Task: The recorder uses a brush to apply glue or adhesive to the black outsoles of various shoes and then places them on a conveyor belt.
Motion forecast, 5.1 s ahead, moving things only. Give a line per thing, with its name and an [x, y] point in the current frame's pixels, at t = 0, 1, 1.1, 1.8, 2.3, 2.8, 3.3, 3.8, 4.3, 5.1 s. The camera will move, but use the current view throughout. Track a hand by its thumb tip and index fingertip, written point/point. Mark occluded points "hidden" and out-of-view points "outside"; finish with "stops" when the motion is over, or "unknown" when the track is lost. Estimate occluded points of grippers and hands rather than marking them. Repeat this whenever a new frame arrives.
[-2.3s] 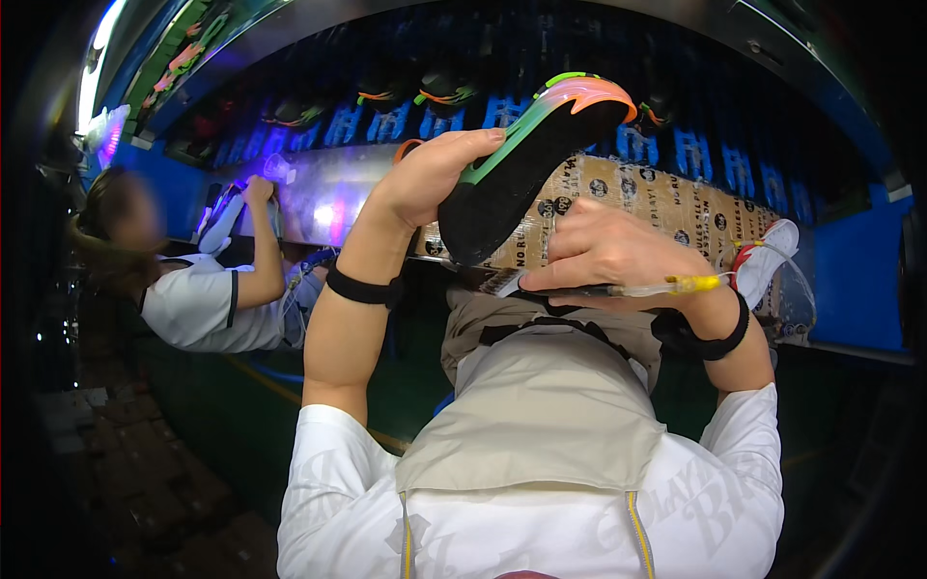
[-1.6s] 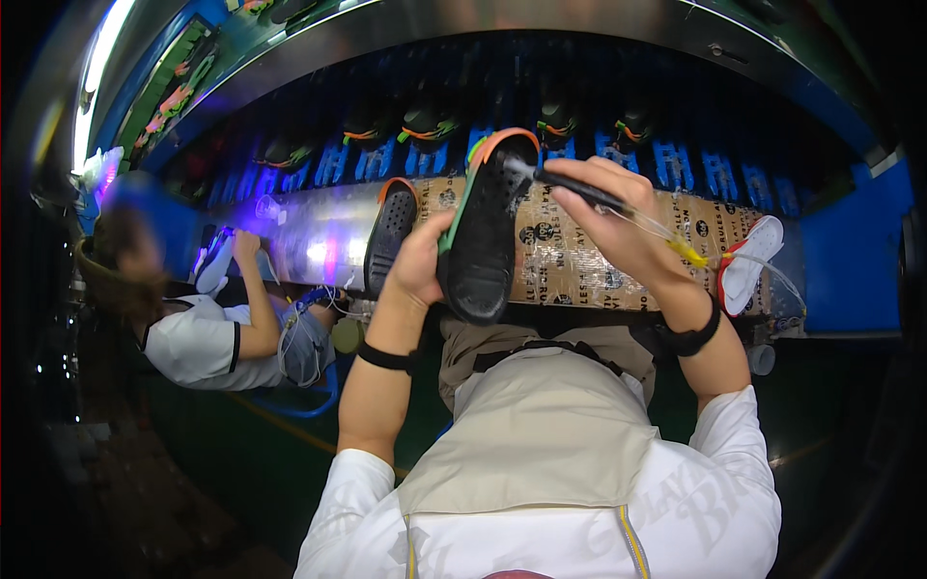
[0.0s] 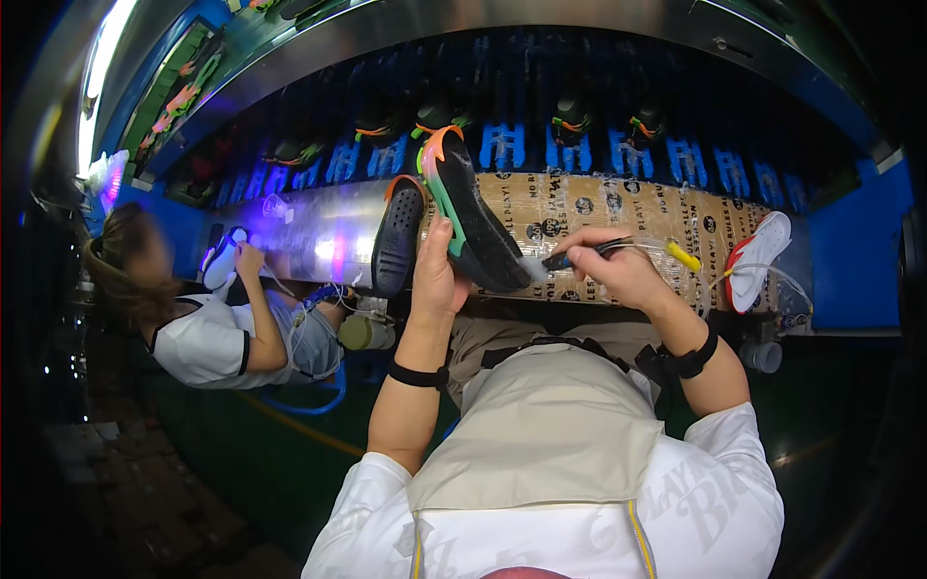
glue brush with feed tube: [579, 255] [572, 200] [576, 194] [601, 205] [595, 206] [594, 206] [597, 209] [595, 220] [596, 210] [593, 201]
black sole with orange and green trim: [471, 214] [496, 235] [487, 232] [461, 263] [385, 230] [375, 226] [363, 239] stops
black sole with orange and green trim: hidden hidden hidden [191, 84] [191, 84] [191, 84] [191, 84] [197, 79] [228, 55] [467, 221]
left hand: [447, 218]/[463, 192] [467, 238]/[488, 219] [454, 235]/[491, 223] [419, 278]/[474, 257] [354, 241]/[382, 229] [390, 244]/[343, 238] [264, 113]/[239, 109] [192, 105]/[183, 94] [266, 76]/[257, 81] [491, 246]/[452, 221]
right hand: [571, 249]/[560, 248] [560, 196]/[553, 184] [568, 195]/[561, 178] [595, 207]/[597, 180] [589, 207]/[590, 179] [588, 206]/[589, 179] [591, 211]/[593, 185] [593, 226]/[596, 201] [593, 210]/[595, 183] [580, 202]/[575, 190]

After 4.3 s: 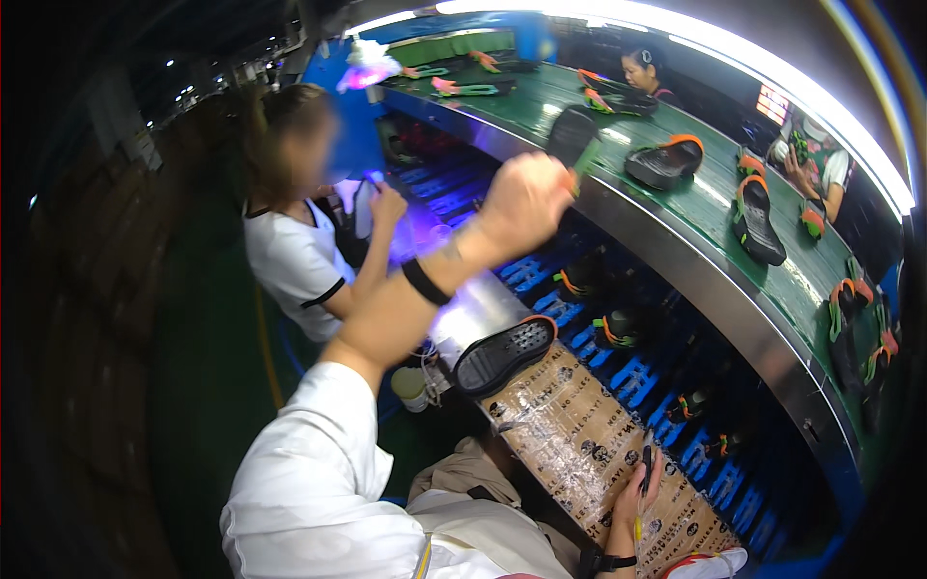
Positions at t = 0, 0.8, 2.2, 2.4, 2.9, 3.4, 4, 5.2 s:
glue brush with feed tube: [646, 466] [651, 461] [598, 442] [575, 458] [582, 451] [576, 451] [548, 472] [566, 489]
black sole with orange and green trim: [571, 146] [569, 404] [554, 453] [556, 445] [553, 452] [541, 428] [537, 373] [600, 417]
left hand: [571, 189]/[563, 185] [563, 431]/[556, 391] [535, 406]/[580, 425] [535, 400]/[578, 419] [531, 401]/[577, 418] [521, 370]/[564, 382] [500, 323]/[571, 352] [645, 384]/[621, 406]
right hand: [645, 465]/[662, 449] [643, 455]/[648, 444] [587, 430]/[591, 420] [566, 448]/[574, 437] [569, 444]/[577, 423] [558, 454]/[565, 432] [538, 476]/[541, 451] [558, 485]/[551, 461]

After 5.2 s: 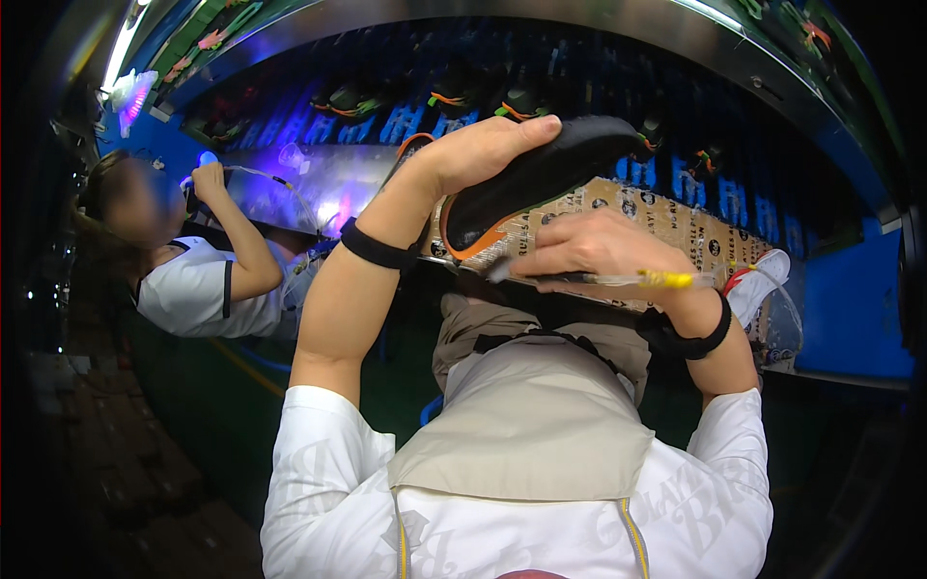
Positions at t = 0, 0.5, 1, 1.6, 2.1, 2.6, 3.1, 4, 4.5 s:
glue brush with feed tube: [558, 276] [612, 216] [563, 197] [559, 219] [537, 209] [526, 242] [527, 297] [567, 312] [572, 293]
black sole with orange and green trim: [533, 179] [463, 233] [514, 240] [504, 220] [509, 230] [490, 211] [456, 186] [514, 157] [548, 184]
left hand: [555, 117]/[553, 161] [393, 212]/[468, 211] [482, 242]/[532, 232] [465, 224]/[515, 206] [460, 224]/[517, 205] [445, 218]/[510, 200] [427, 205]/[489, 176] [457, 148]/[533, 158] [517, 154]/[542, 171]
right hand: [547, 278]/[519, 258] [607, 217]/[600, 206] [536, 195]/[535, 189] [540, 224]/[535, 200] [527, 205]/[527, 174] [515, 254]/[503, 230] [515, 293]/[492, 273] [558, 333]/[530, 312] [562, 298]/[535, 281]

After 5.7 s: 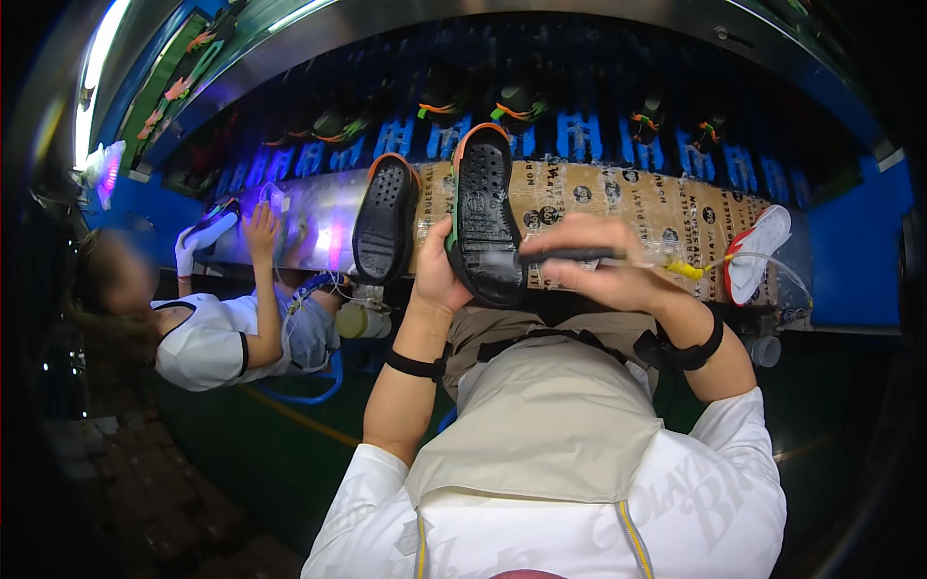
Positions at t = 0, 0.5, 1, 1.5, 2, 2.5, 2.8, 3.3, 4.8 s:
glue brush with feed tube: [565, 256] [568, 236] [582, 253] [569, 202] [605, 203] [599, 211] stops
black sole with orange and green trim: [384, 219] [384, 219] [384, 219] [384, 219] [384, 219] [384, 219] [384, 219] [384, 219] [245, 120]
black sole with orange and green trim: [485, 214] [479, 209] [474, 208] [494, 223] [469, 233] [409, 214] outside outside outside
left hand: [442, 214]/[493, 202] [461, 227]/[477, 198] [466, 230]/[463, 190] [477, 244]/[488, 214] [422, 235]/[481, 218] [344, 220]/[413, 187] [214, 56]/[288, 0] [257, 41]/[214, 45] [284, 175]/[215, 165]
right hand: [548, 274]/[530, 248] [552, 243]/[542, 232] [568, 251]/[563, 243] [552, 204]/[541, 195] [596, 202]/[596, 179] [594, 216]/[596, 190] stops

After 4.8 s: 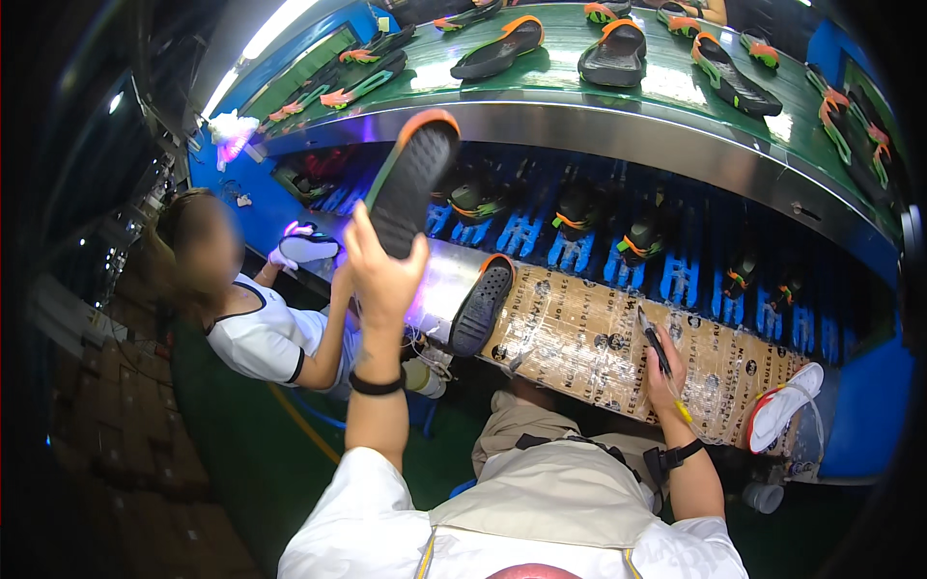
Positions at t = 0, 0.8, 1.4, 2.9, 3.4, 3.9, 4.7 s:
glue brush with feed tube: [656, 346] [654, 354] [652, 353] [668, 340] [602, 332] [590, 334] [580, 341]
black sole with orange and green trim: [410, 184] [422, 60] [417, 72] stops
black sole with orange and green trim: [298, 101] [298, 101] [327, 85] [553, 336] [563, 361] [564, 365] [546, 354]
left hand: [416, 237]/[359, 201] [382, 70]/[378, 66] [340, 105]/[336, 102] [549, 336]/[564, 324] [513, 325]/[572, 322] [520, 330]/[573, 325] [502, 319]/[556, 311]
right hand: [652, 350]/[660, 326] [650, 359]/[658, 336] [647, 358]/[654, 337] [655, 336]/[651, 326] [584, 332]/[578, 322] [575, 334]/[573, 317] [567, 351]/[559, 324]

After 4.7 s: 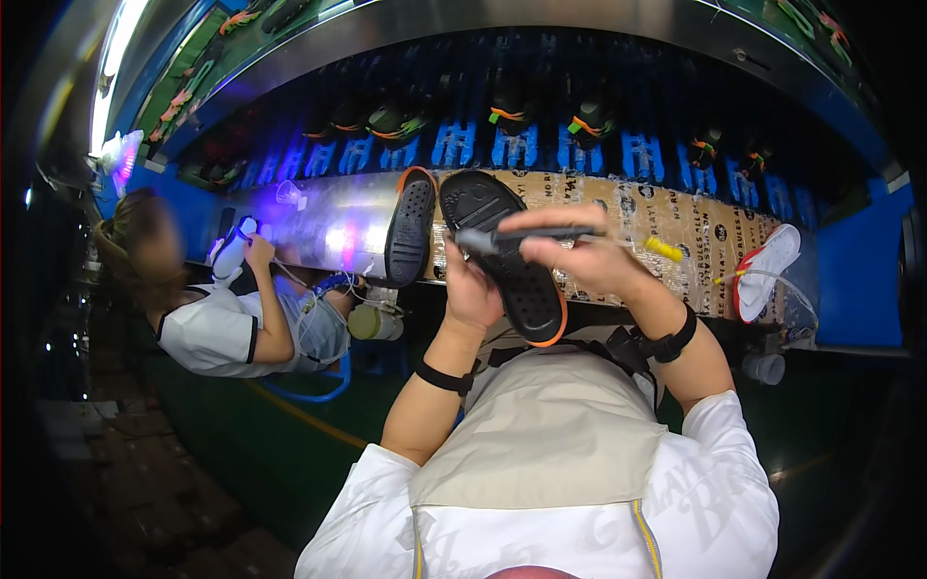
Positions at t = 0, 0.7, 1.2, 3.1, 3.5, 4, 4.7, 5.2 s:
glue brush with feed tube: [533, 234] [510, 265] [512, 275] [600, 222] [559, 201] [541, 233] [517, 257] [509, 312]
black sole with orange and green trim: [504, 258] [439, 223] [395, 196] [493, 276] [526, 257] [504, 239] [488, 241] [458, 217]
left hand: [442, 233]/[499, 209] [382, 210]/[458, 179] [322, 198]/[422, 157] [436, 253]/[504, 259] [500, 261]/[542, 244] [472, 244]/[516, 222] [453, 250]/[500, 223] [435, 237]/[481, 207]
right hand: [522, 249]/[505, 221] [506, 278]/[487, 255] [504, 309]/[480, 284] [588, 223]/[580, 216] [540, 200]/[541, 192] [522, 238]/[519, 221] [495, 268]/[478, 241] [500, 300]/[481, 287]

